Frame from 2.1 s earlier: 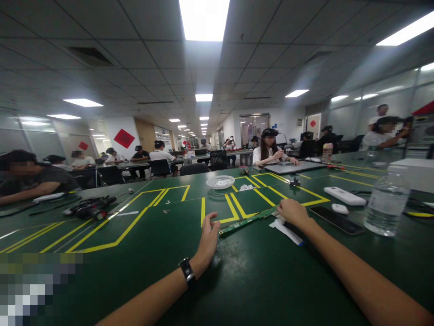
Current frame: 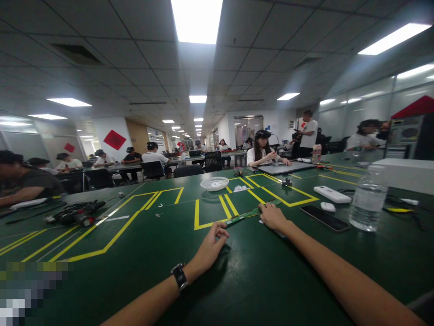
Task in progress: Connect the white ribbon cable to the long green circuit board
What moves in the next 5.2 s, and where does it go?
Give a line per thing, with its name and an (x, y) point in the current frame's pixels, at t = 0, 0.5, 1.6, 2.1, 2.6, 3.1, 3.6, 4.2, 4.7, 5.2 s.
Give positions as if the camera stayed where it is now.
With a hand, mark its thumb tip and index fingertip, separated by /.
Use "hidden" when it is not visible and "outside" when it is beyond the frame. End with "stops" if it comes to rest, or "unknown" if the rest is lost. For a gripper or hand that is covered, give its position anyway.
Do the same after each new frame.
long green circuit board: (250, 215) (235, 198) (235, 198) (232, 198) (230, 215) (253, 225) (253, 235) (217, 246) (217, 251) (219, 261)
white ribbon cable: (280, 234) (280, 234) (280, 234) (280, 234) (280, 234) (280, 234) (280, 234) (280, 234) (275, 226) (244, 244)
left hand: (225, 237)/(227, 228) (226, 237)/(227, 228) (227, 240)/(231, 241) (225, 240)/(230, 241) (221, 239)/(227, 239) (221, 239)/(226, 235) (225, 237)/(228, 232) (208, 220)/(214, 224) (208, 222)/(213, 221) (215, 225)/(221, 227)
right hand: (263, 214)/(260, 208) (262, 213)/(256, 204) (247, 207)/(247, 197) (246, 205)/(248, 197) (244, 206)/(244, 203) (242, 219)/(244, 208) (246, 228)/(246, 229) (228, 225)/(230, 226) (268, 211)/(274, 210) (234, 227)/(236, 226)

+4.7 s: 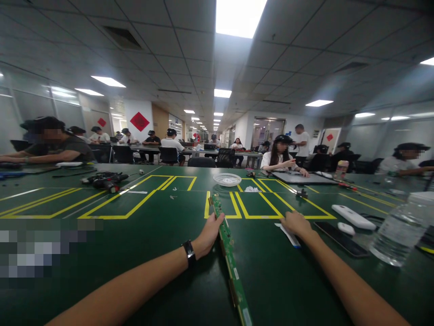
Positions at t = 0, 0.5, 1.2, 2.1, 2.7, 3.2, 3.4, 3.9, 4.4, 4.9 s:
long green circuit board: (227, 243) (229, 252) (228, 257) (226, 257) (225, 256) (227, 252) (244, 249) (262, 208) stops
white ribbon cable: (288, 234) (261, 242) (255, 249) (256, 253) (257, 256) (260, 255) (271, 244) (282, 225) (277, 218) (277, 218)
left hand: (224, 214)/(227, 214) (230, 218)/(234, 222) (231, 219)/(233, 223) (233, 220)/(234, 225) (233, 221)/(235, 225) (233, 220)/(235, 220) (224, 214)/(225, 212) (220, 211)/(220, 210) (230, 223)/(230, 218) (233, 226)/(234, 224)
right hand: (281, 218)/(286, 218) (246, 225)/(248, 224) (237, 227)/(239, 236) (234, 230)/(238, 240) (234, 232)/(238, 242) (234, 231)/(238, 239) (245, 225)/(243, 223) (280, 212)/(285, 208) (275, 214)/(276, 211) (274, 217)/(274, 215)

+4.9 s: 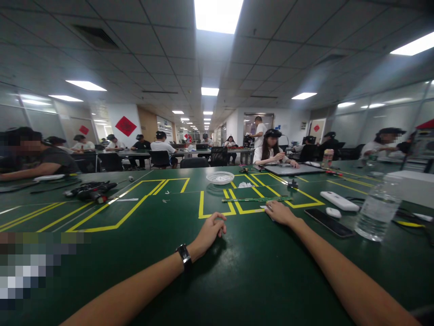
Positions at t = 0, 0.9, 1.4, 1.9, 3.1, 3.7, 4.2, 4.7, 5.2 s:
long green circuit board: (254, 199) (254, 199) (254, 199) (254, 199) (256, 206) (254, 203) (252, 211) (251, 234) (260, 226)
left hand: (225, 222)/(226, 221) (226, 225)/(228, 225) (225, 225)/(228, 224) (227, 226)/(230, 226) (230, 229)/(232, 229) (229, 230)/(232, 230) (224, 222)/(228, 224) stops
right hand: (265, 209)/(266, 207) (266, 207)/(267, 205) (266, 208)/(266, 203) (263, 207)/(264, 201) (268, 206)/(267, 206) (267, 208)/(262, 200) (265, 211)/(251, 205) (245, 217)/(243, 210) (251, 220)/(250, 218)

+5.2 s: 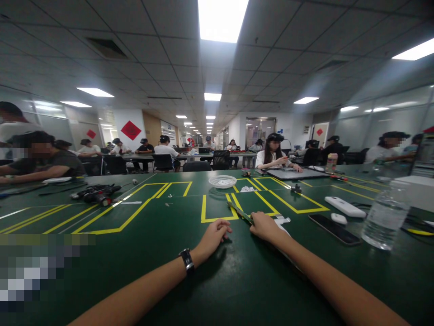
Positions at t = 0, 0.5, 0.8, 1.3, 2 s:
long green circuit board: (263, 232) (239, 250) (217, 247) stops
white ribbon cable: (281, 223) (281, 223) (281, 223) (281, 233) (265, 234)
left hand: (228, 227)/(230, 225) (223, 217)/(223, 219) (221, 219)/(222, 220) (221, 217)/(221, 225) (223, 218)/(225, 225)
right hand: (254, 225)/(253, 223) (228, 238)/(230, 236) (245, 217)/(246, 217) (269, 218)/(271, 215) (247, 220)/(250, 224)

